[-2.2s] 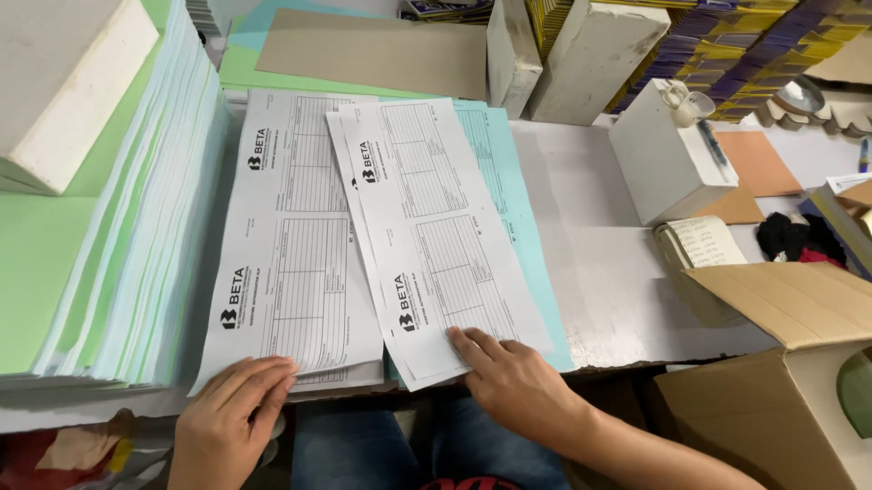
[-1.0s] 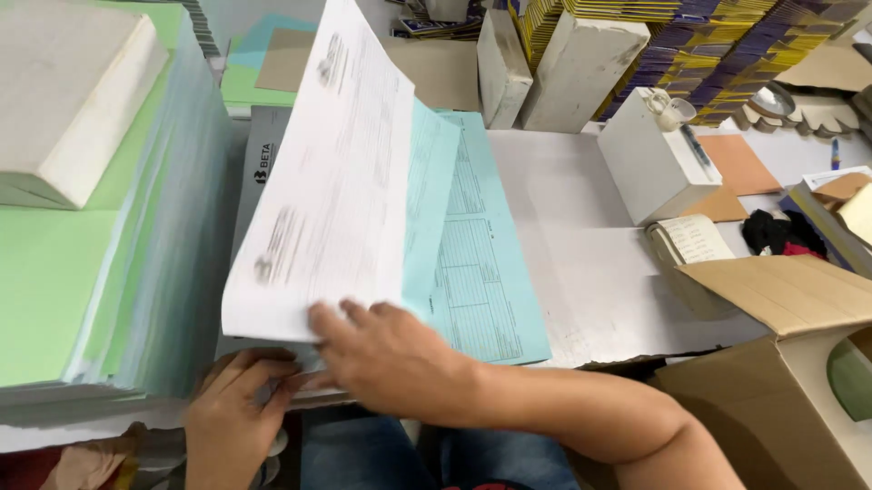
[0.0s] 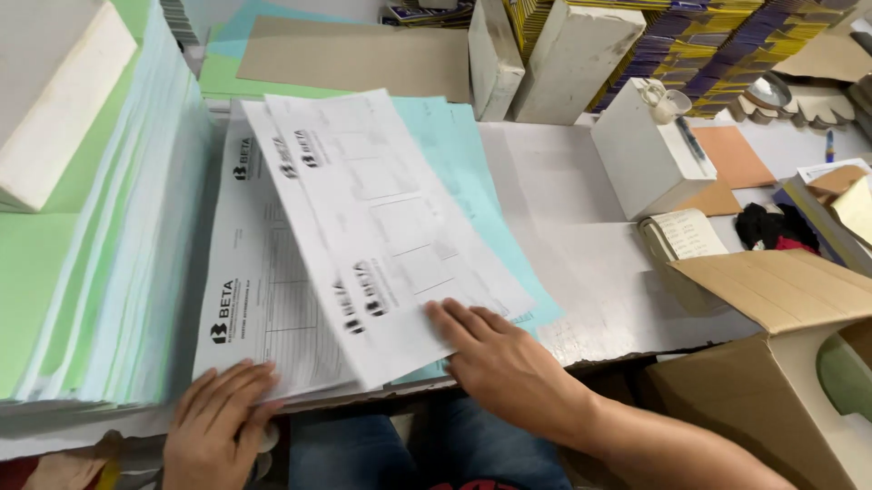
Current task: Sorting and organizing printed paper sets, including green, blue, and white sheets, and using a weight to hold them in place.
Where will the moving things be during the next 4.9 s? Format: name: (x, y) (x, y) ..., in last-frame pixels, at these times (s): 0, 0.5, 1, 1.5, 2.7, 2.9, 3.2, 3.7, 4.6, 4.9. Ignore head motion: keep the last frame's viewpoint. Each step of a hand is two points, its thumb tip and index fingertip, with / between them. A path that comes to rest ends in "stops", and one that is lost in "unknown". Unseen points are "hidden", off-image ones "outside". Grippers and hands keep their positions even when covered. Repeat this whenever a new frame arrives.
bundle of white and blue printed forms: (395, 231) (432, 249) (460, 220) (322, 226) (433, 235) (444, 239) (435, 227) (479, 198) (316, 256) (347, 217)
left hand: (276, 403)/(270, 381) (265, 399)/(263, 387) (269, 396)/(262, 384) (289, 383)/(274, 373) (274, 397)/(268, 386) (262, 395)/(260, 388) (266, 401)/(263, 388) (271, 393)/(261, 385) (276, 391)/(211, 358) (278, 389)/(250, 349)
right hand: (455, 370)/(468, 350) (487, 382)/(498, 381) (553, 261)/(569, 204) (336, 394)/(350, 349) (495, 376)/(514, 370) (510, 378)/(521, 381) (493, 359)/(509, 363) (560, 266)/(572, 244) (345, 365)/(345, 357) (450, 329)/(415, 311)

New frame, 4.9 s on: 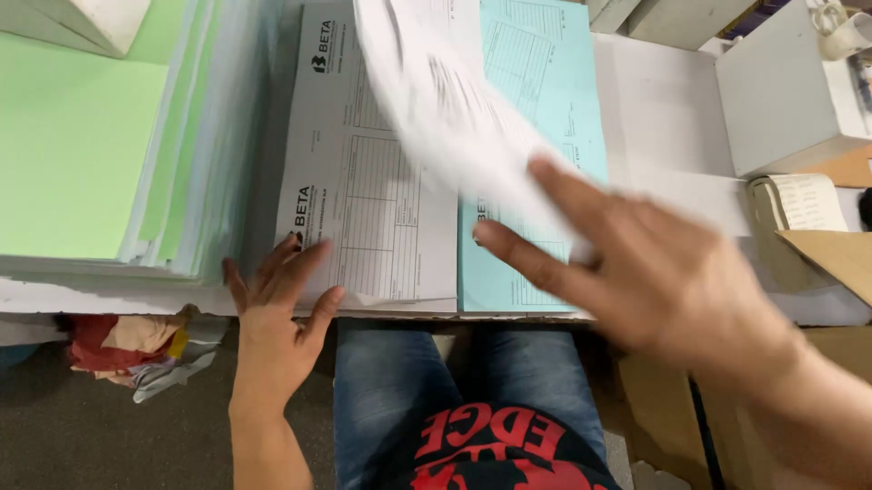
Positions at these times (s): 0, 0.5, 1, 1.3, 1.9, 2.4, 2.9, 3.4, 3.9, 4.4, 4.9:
bundle of white and blue printed forms: (456, 109) (546, 169) (685, 96) (744, 113) (446, 142) (380, 273) (409, 261) (415, 269) (419, 267) (409, 260) (391, 246)
brown and white cardboard sheet: outside outside outside outside outside outside outside outside outside outside (506, 2)
left hand: (343, 292)/(321, 246) (318, 339)/(311, 307) (379, 293)/(346, 219) (360, 130)/(258, 44) (318, 214)/(276, 175) (152, 312)/(125, 285) (243, 298)/(214, 278) (250, 298)/(217, 293) (258, 299)/(225, 296) (250, 293)/(221, 290) (250, 260)/(228, 254)
right hand: (548, 256)/(516, 229) (558, 323)/(562, 317) (734, 132)/(691, 39) (772, 141)/(848, 44) (624, 189)/(638, 172) outside outside outside outside outside (675, 34)/(693, 9)

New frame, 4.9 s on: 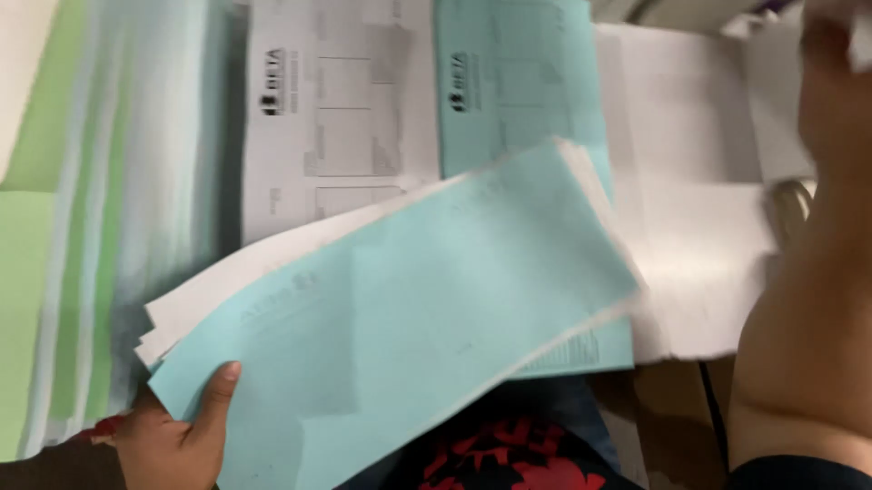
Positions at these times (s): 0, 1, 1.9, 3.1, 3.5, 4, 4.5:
bundle of white and blue printed forms: (395, 313) (467, 346) (474, 348) (692, 233) (719, 230) (719, 212) (760, 254)
brown and white cardboard sheet: outside (825, 311) (825, 311) (825, 311) hidden hidden hidden
left hand: (230, 365)/(205, 354) (276, 421)/(269, 393) (251, 468)/(169, 407) (517, 342)/(500, 280) (481, 385)/(468, 325) (477, 407)/(465, 345) (317, 424)/(294, 391)
right hand: (768, 51)/(801, 17) (702, 305)/(744, 243) (717, 424)/(786, 378) (749, 379)/(743, 364) (765, 342)/(758, 320) (758, 338)/(753, 317) (693, 367)/(770, 349)

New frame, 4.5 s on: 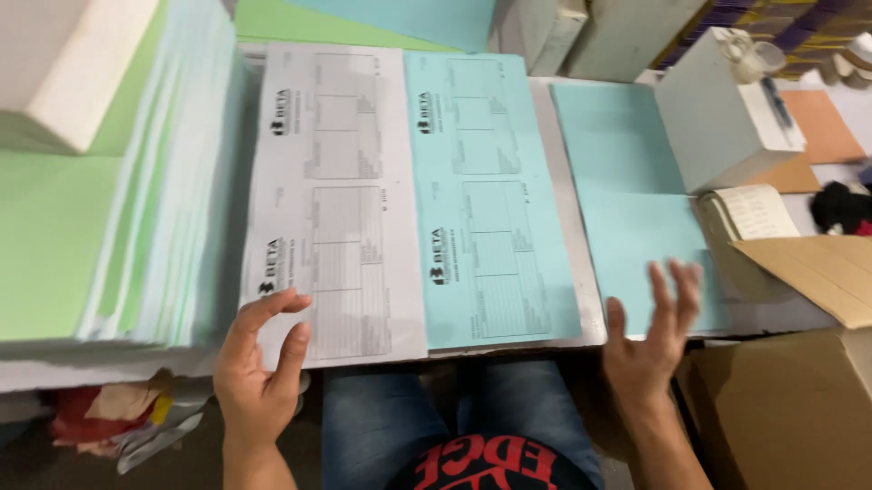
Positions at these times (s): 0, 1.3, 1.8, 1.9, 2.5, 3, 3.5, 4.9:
bundle of white and blue printed forms: hidden (474, 195) (471, 194) (470, 195) (382, 151) (379, 197) (507, 195) (536, 162)
left hand: (307, 326)/(290, 295) (336, 354)/(338, 323) (323, 334)/(323, 325) (321, 334)/(319, 324) (341, 330)/(328, 326) (351, 369)/(332, 325) (327, 334)/(335, 318) (324, 336)/(315, 329)
right hand: (611, 298)/(654, 265) (526, 348)/(535, 336) (526, 325)/(531, 316) (541, 313)/(551, 299) (356, 344)/(371, 287) (432, 315)/(418, 314) (527, 345)/(534, 333) (638, 208)/(671, 134)

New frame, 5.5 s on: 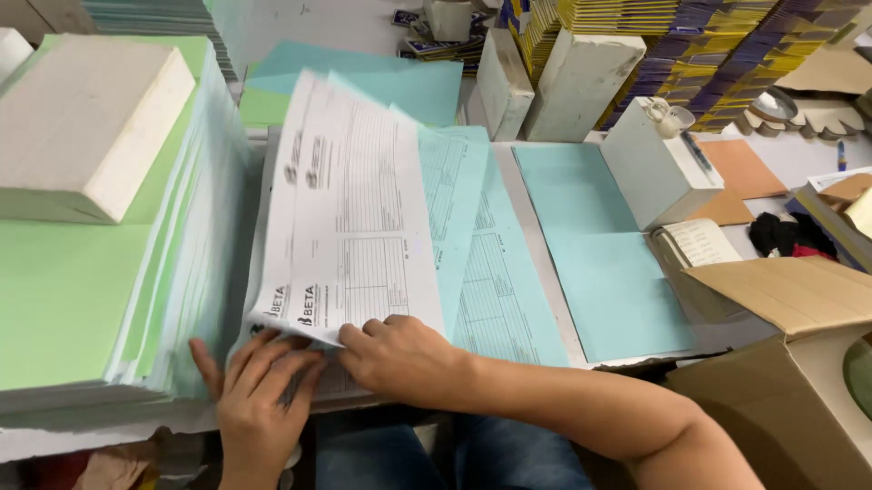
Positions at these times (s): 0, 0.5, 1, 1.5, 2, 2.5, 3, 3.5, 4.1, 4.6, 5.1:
bundle of white and blue printed forms: (354, 225) (400, 244) (462, 245) (477, 211) (410, 141) (351, 233) (347, 242) (352, 228) (467, 243) (476, 244) (482, 232)
left hand: (320, 370)/(308, 364) (349, 387)/(331, 356) (340, 402)/(332, 374) (334, 406)/(328, 376) (329, 365)/(317, 372) (335, 364)/(320, 358) (341, 377)/(316, 346) (344, 388)/(275, 324) (323, 385)/(318, 378) (316, 371)/(308, 376) (318, 392)/(314, 382)
right hand: (365, 365)/(367, 356) (452, 357)/(431, 349) (507, 377)/(511, 372) (547, 287)/(551, 235) (450, 249)/(447, 233) (370, 359)/(380, 352) (367, 358)/(379, 345) (392, 313)/(388, 300) (512, 379)/(515, 359) (516, 361)/(514, 349) (564, 273)/(570, 231)

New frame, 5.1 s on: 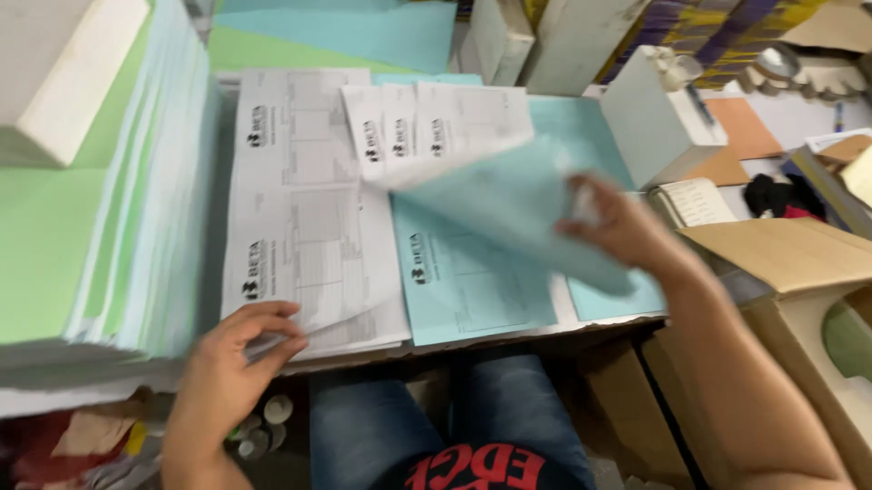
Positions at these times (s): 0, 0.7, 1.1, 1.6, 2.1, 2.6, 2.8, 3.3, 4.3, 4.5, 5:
bundle of white and blue printed forms: (477, 184) (341, 183) (396, 204) (462, 190) (527, 82) (356, 187) (357, 188) (426, 193) (523, 107) (400, 82) (338, 149)
left hand: (299, 340)/(295, 331) (317, 309)/(303, 292) (281, 315)/(282, 301) (276, 341)/(279, 339) (288, 335)/(277, 332) (302, 328)/(288, 318) (313, 336)/(266, 290) (296, 343)/(298, 331) (297, 355)/(297, 345) (306, 351)/(302, 341) (301, 337)/(219, 306)
right hand: (559, 230)/(570, 187) (388, 298)/(383, 288) (473, 311)/(482, 295) (495, 322)/(496, 316) (599, 139)/(574, 110) (372, 320)/(375, 316) (366, 311)/(365, 304) (491, 332)/(500, 319) (609, 99)/(606, 30) (471, 141)/(421, 114) (426, 202)/(360, 200)

